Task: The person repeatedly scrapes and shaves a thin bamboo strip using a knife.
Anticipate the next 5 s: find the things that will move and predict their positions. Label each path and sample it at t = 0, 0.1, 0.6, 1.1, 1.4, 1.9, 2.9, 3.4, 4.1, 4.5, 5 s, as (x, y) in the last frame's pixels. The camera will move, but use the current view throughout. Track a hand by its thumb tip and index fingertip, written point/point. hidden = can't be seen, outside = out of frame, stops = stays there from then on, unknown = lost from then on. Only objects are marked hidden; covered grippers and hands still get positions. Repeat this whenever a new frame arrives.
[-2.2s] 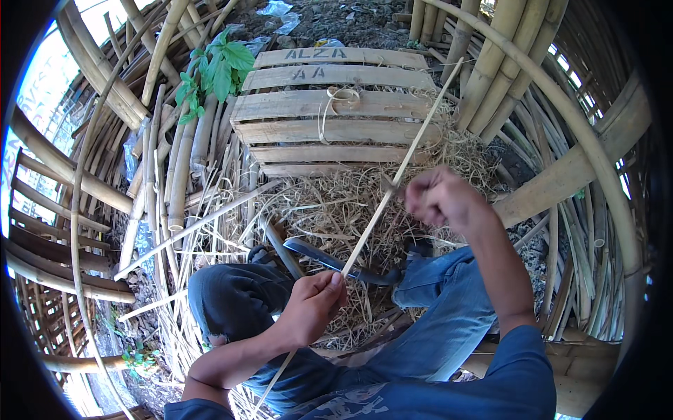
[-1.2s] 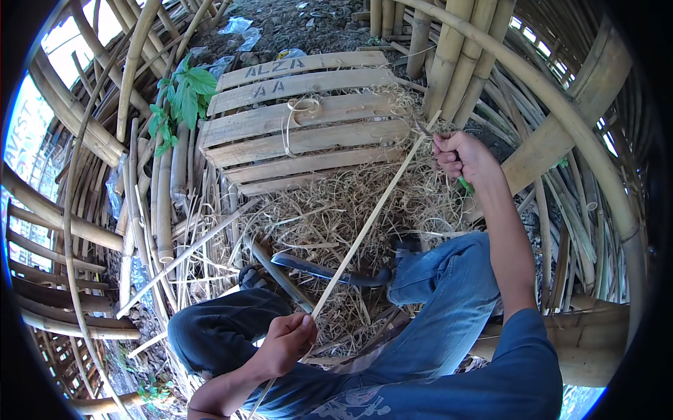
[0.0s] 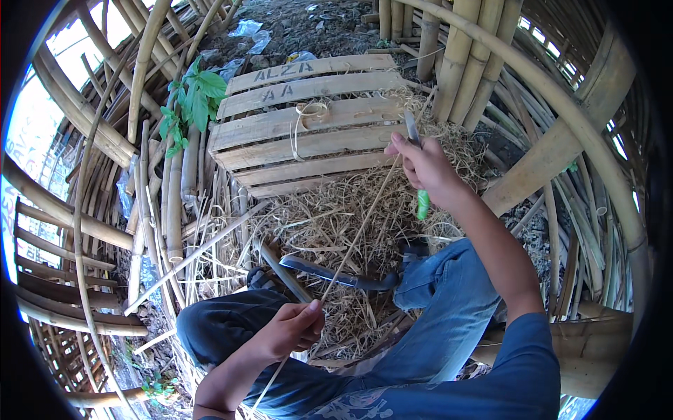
thin bamboo strip: (342, 265) (345, 264) (353, 248) (326, 230) (325, 232) (325, 229) (321, 246) (319, 271) (313, 292) (292, 278) (306, 272)
small knife with green handle: (417, 160) (416, 151) (399, 162) (333, 242) (334, 223) (325, 235) (349, 189) (369, 158) (420, 133) (332, 219) (327, 244)
left hand: (314, 298)/(318, 330) (323, 298)/(332, 331) (346, 263)/(368, 273) (326, 254)/(329, 260) (325, 247)/(330, 254) (322, 257)/(326, 261) (320, 260)/(322, 267) (319, 292)/(314, 296) (304, 325)/(306, 326) (290, 290)/(305, 296) (300, 279)/(312, 309)
right hand: (394, 134)/(394, 155) (398, 126)/(397, 150) (380, 137)/(381, 163) (331, 246)/(351, 242) (333, 224)/(354, 222) (328, 240)/(346, 238) (349, 191)/(364, 194) (369, 161)/(382, 165) (417, 130)/(426, 143) (329, 219)/(345, 222) unknown

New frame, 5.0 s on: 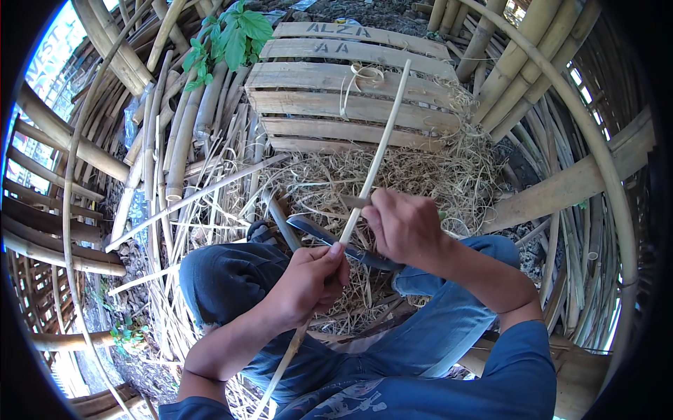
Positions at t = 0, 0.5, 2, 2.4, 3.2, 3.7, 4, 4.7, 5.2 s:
thin bamboo strip: (346, 235) (358, 226) (357, 237) (357, 237) (359, 241) (382, 252) (388, 242) (381, 234) (371, 241)
small knife with green handle: (371, 209) (360, 235) (375, 219) (389, 198) (412, 159) (475, 134) (456, 174) (442, 175) (407, 179)
left hand: (336, 241)/(345, 276) (344, 243)/(350, 280) (349, 251)/(353, 285) (349, 252)/(352, 287) (347, 256)/(350, 294) (351, 283)/(352, 318) (356, 270)/(362, 305) (382, 245)/(388, 265) (373, 246)/(372, 276)

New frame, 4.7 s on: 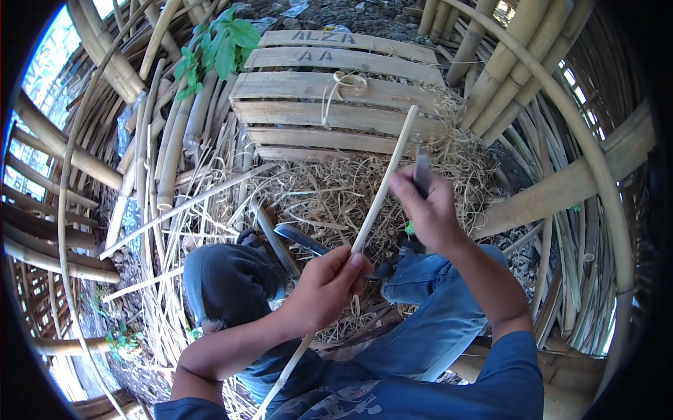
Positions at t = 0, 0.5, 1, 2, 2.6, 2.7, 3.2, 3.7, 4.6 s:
thin bamboo strip: (359, 245) (349, 252) (344, 267) (361, 258) (343, 232) (344, 231) (351, 249) (348, 231) (345, 234)
small knife with green handle: (421, 184) (385, 189) (404, 164) (467, 128) (347, 248) (347, 248) (397, 169) (350, 242) (360, 219)
left hand: (360, 255)/(368, 275) (350, 257)/(351, 287) (344, 271)/(345, 300) (354, 268)/(360, 285) (335, 245)/(342, 266) (336, 244)/(341, 266) (344, 252)/(343, 285) (337, 246)/(341, 273) (340, 244)/(350, 272)
right hand: (398, 175)/(393, 188) (380, 193)/(396, 196) (400, 168)/(411, 178) (456, 97)/(445, 112) (346, 254)/(364, 249) (346, 252)/(366, 245) (392, 176)/(403, 189) (347, 245)/(368, 239) (363, 220)/(367, 237)

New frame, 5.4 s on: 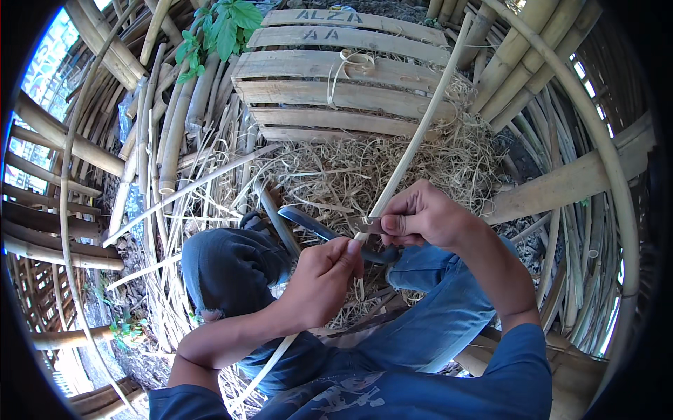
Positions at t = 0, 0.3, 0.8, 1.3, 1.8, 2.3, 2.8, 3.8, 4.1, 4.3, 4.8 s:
thin bamboo strip: (373, 215) (369, 222) (376, 236) (387, 235) (382, 235) (379, 235) (389, 237) (361, 215) (382, 221) (384, 224) (362, 202)
small knife with green handle: (379, 226) (397, 201) (392, 219) (449, 155) (430, 178) (422, 189) (455, 157) (430, 150) (450, 154) (469, 138) (370, 215)
left hand: (357, 239)/(358, 274) (357, 242)/(359, 277) (359, 251)/(359, 287) (359, 266)/(357, 301) (355, 266)/(353, 301) (353, 268)/(353, 301) (353, 278)/(349, 313) (341, 248)/(352, 276) (359, 258)/(371, 279) (359, 261)/(368, 279) (347, 229)/(364, 247)
right hand: (377, 225)/(382, 239) (404, 196)/(407, 209) (394, 216)/(397, 234) (445, 163)/(455, 172) (426, 179)/(437, 201) (424, 188)/(430, 204) (454, 157)/(462, 173) (410, 154)/(416, 171) (429, 124)/(431, 140) (456, 110)/(452, 126) (371, 215)/(383, 225)

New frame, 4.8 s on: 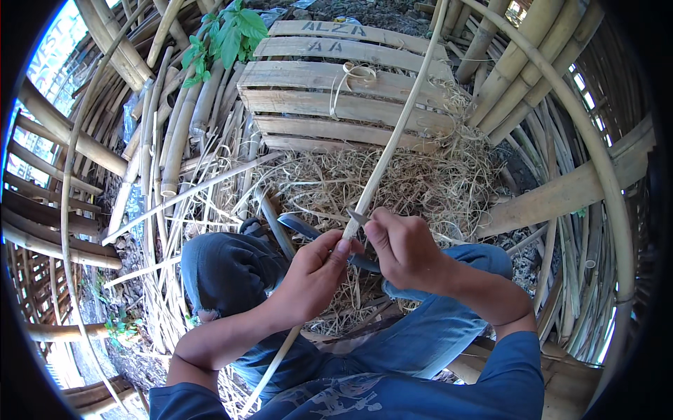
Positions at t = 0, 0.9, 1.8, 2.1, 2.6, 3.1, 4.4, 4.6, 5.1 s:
thin bamboo strip: (360, 210) (352, 234) (340, 231) (342, 236) (340, 243) (342, 242) (340, 249) (341, 241) (344, 237)
small knife with green handle: (367, 223) (384, 192) (385, 180) (396, 173) (359, 219) (370, 210) (430, 147) (365, 218) (362, 212)
left hand: (345, 235)/(360, 253) (346, 254)/(340, 270) (339, 245)/(328, 252) (339, 253)/(328, 259) (331, 267)/(321, 270) (331, 267)/(320, 270) (320, 284)/(311, 288) (322, 275)/(312, 280) (326, 272)/(318, 280)
right hand: (368, 222)/(380, 232) (381, 196)/(393, 212) (379, 188)/(400, 197) (392, 170)/(411, 184) (365, 218)/(381, 230) (366, 212)/(383, 221) (431, 147)/(431, 172) (370, 209)/(384, 226) (368, 211)/(383, 221)

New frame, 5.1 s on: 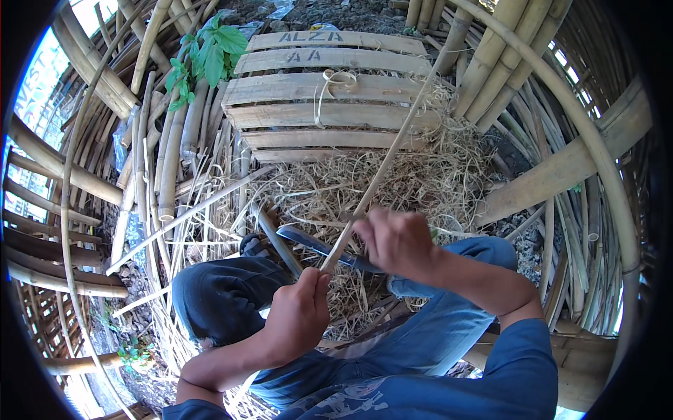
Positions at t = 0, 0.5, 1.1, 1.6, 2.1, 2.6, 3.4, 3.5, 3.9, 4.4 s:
thin bamboo strip: (341, 244) (336, 239) (345, 241) (344, 241) (345, 236) (347, 240) (350, 234) (350, 237) (351, 231) (351, 231)
small knife with green handle: (355, 217) (366, 198) (367, 212) (384, 189) (398, 167) (394, 180) (408, 160) (414, 156) (414, 151) (411, 147)
right hand: (361, 216)/(378, 224) (361, 208)/(379, 217) (368, 208)/(380, 219) (379, 191)/(390, 204) (396, 169)/(399, 191) (396, 171)/(403, 197) (409, 155)/(410, 177) (412, 154)/(410, 173) (414, 151)/(416, 171) (416, 140)/(414, 163)

